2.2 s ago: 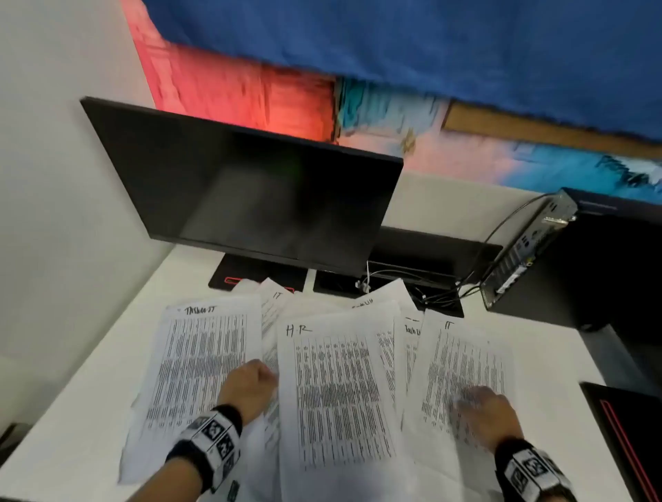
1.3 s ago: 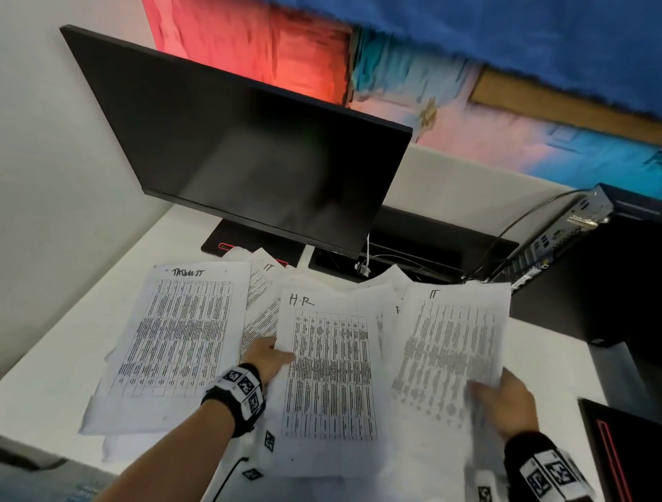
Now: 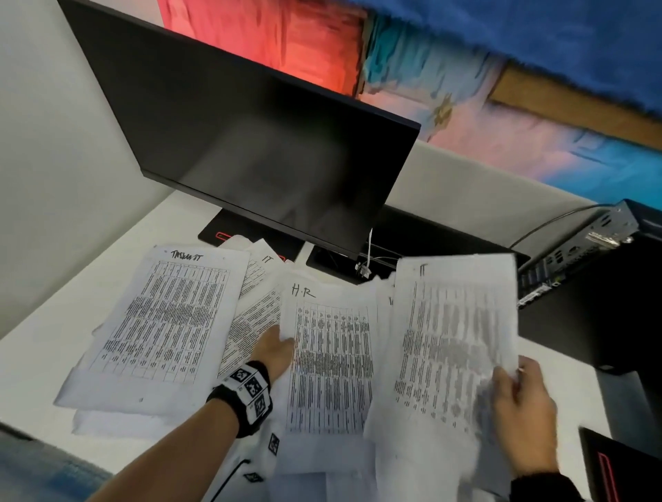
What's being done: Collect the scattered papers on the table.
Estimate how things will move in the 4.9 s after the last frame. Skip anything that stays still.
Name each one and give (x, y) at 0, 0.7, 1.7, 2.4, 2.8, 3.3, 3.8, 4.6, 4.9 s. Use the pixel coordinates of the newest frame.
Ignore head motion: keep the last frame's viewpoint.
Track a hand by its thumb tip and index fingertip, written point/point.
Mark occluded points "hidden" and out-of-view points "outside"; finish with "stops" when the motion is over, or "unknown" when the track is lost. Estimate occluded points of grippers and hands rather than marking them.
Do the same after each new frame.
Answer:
stack of printed papers: (357, 367) (369, 378) (325, 374) (361, 364) (334, 408) (381, 248) (332, 295) (299, 358) (275, 362)
left hand: (292, 339)/(295, 334) (342, 343)/(311, 324) (265, 346)/(262, 330) (278, 327)/(273, 314) (305, 368)/(295, 341) (306, 295)/(309, 264) (312, 262)/(292, 243) (156, 312)/(108, 304) (180, 319)/(162, 302)
right hand: (502, 371)/(501, 368) (407, 385)/(414, 369) (425, 392)/(439, 378) (461, 358)/(464, 347) (359, 392)/(380, 385) (417, 312)/(424, 288) (374, 315)/(378, 301) (369, 361)/(379, 355) (333, 372)/(324, 372)

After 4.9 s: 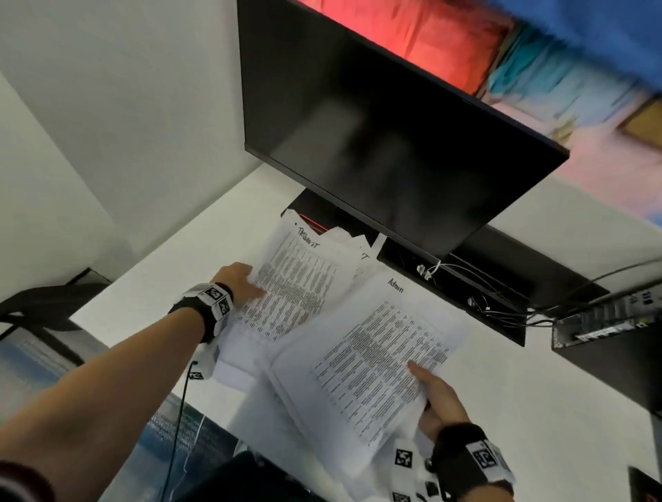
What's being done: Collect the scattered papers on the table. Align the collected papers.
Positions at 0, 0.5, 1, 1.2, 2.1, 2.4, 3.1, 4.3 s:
stack of printed papers: (352, 347) (344, 335) (338, 343) (337, 345) (401, 327) (367, 362) (361, 367) (389, 371)
left hand: (265, 291)/(246, 271) (260, 228)/(251, 242) (301, 291)/(272, 260) (300, 295)/(268, 257) (310, 295)/(285, 273) (320, 308)/(300, 281) (290, 295)/(286, 303) (354, 330)/(345, 312)
right hand: (408, 367)/(397, 365) (412, 360)/(420, 343) (421, 354)/(449, 358) (418, 382)/(431, 380) (548, 365)/(536, 375) (424, 387)/(425, 395) (421, 390)/(424, 385) (428, 407)/(422, 384)

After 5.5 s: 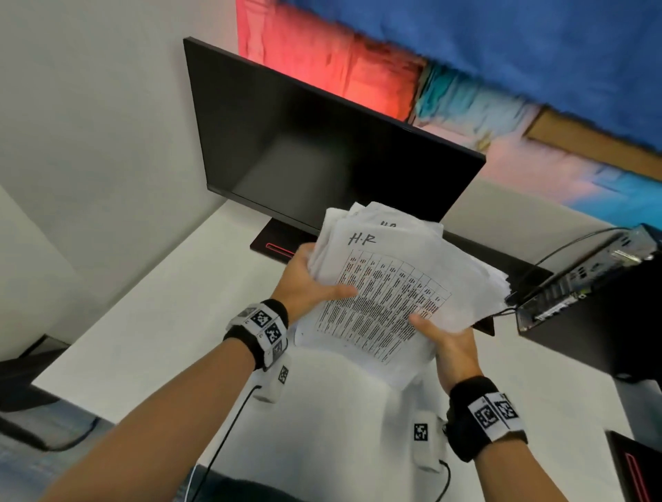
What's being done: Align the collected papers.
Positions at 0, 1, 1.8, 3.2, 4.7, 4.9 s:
stack of printed papers: (388, 295) (395, 288) (370, 309) (362, 301) (373, 302) (378, 287)
left hand: (358, 290)/(329, 252) (279, 245)/(289, 239) (316, 293)/(302, 272) (293, 227)/(286, 240) (321, 273)/(314, 262) (315, 265)/(301, 246)
right hand: (411, 319)/(423, 295) (462, 315)/(458, 303) (415, 341)/(424, 327) (418, 326)/(422, 316) (420, 336)/(432, 319) (442, 318)/(453, 302)

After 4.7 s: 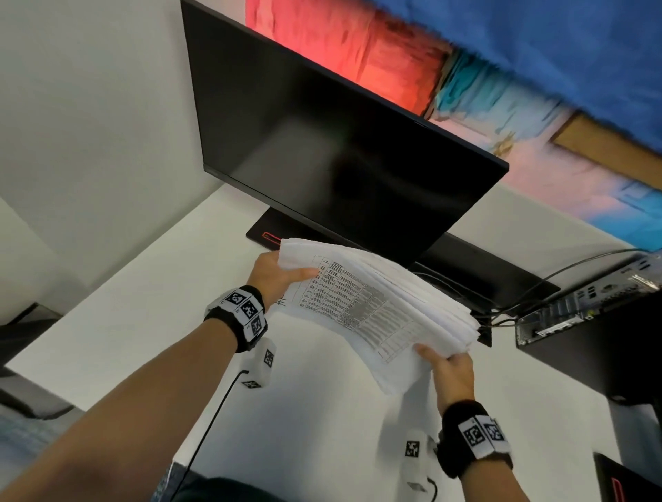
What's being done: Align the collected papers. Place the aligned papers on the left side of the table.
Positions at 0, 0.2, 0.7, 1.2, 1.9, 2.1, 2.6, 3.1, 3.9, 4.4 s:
stack of printed papers: (370, 307) (378, 293) (372, 303) (372, 309) (377, 304) (386, 295) (403, 260) (389, 287) (390, 289) (308, 333)
left hand: (318, 273)/(312, 260) (312, 265)/(299, 243) (308, 239)/(300, 245) (298, 216)/(304, 232) (324, 277)/(312, 261) (328, 261)/(324, 252) (376, 212)/(316, 136) (321, 320)/(316, 285) (371, 200)/(347, 205) (268, 300)/(268, 297)
right hand: (416, 347)/(431, 329) (442, 331)/(455, 315) (433, 322)/(449, 312) (478, 314)/(460, 305) (424, 342)/(432, 324) (430, 324)/(471, 312) (426, 288)/(424, 278) (369, 340)/(387, 341) (387, 324)/(400, 317) (331, 338)/(335, 339)

